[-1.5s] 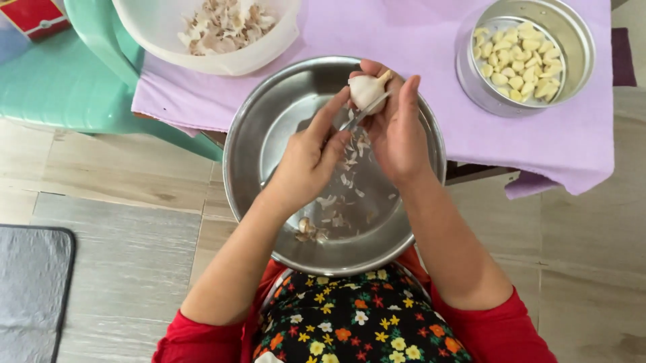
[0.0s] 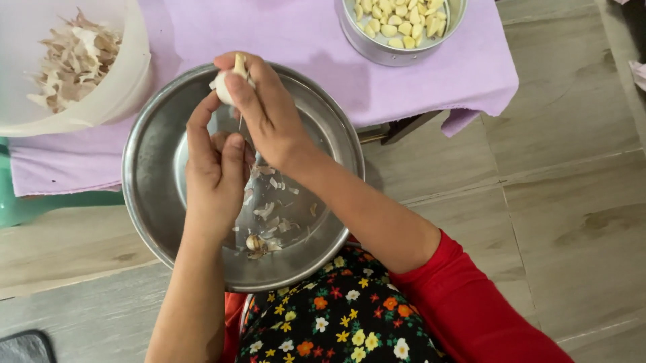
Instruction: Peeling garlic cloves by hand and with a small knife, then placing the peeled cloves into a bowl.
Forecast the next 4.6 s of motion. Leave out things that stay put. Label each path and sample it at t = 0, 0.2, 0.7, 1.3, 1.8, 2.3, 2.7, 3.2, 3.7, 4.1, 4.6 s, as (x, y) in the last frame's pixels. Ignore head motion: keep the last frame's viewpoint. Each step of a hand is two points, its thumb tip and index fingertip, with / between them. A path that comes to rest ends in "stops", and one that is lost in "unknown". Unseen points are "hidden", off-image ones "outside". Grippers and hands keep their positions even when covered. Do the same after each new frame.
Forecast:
white garlic bulb: (231, 86) (211, 79) (192, 125) (201, 135) (207, 124) (215, 117) (220, 127) (230, 112) hidden hidden hidden
small knife with dark green handle: (242, 146) (254, 157) (287, 188) (287, 188) (287, 188) (287, 188) (287, 188) (287, 188) (287, 188) (287, 188) (231, 224)
left hand: (234, 139)/(219, 99) (247, 136)/(209, 105) (504, 300)/(462, 261) (475, 228)/(454, 228) (406, 188)/(387, 201) (398, 290)/(380, 294) (348, 230)/(339, 229) (416, 205)/(425, 202) (372, 195)/(375, 182) (326, 208)/(307, 188) (259, 130)/(236, 99)
right hand: (233, 80)/(218, 65) (235, 100)/(203, 74) (181, 136)/(184, 138) (192, 143)/(198, 141) (202, 131)/(204, 132) (207, 123)/(211, 131) (208, 119)/(210, 123) (221, 122)/(224, 121) (228, 121)/(230, 122) (234, 117)/(234, 109) (232, 125)/(239, 91)

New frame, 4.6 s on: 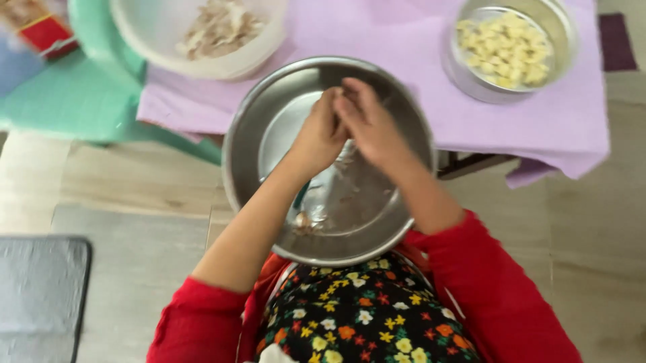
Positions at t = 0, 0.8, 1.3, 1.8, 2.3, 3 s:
small knife with dark green handle: (306, 186) (318, 123) (302, 127) (303, 122) (305, 122) (315, 117)
left hand: (353, 117)/(342, 86) (351, 130)/(347, 113) (348, 124)/(334, 124) (345, 126)/(328, 122) (350, 119)/(335, 116) (353, 113)/(348, 101)
right hand: (339, 103)/(350, 79) (181, 316)/(200, 313) (232, 235)/(244, 238) (252, 348)/(250, 347) (278, 241)/(302, 241) (197, 244)/(208, 239)

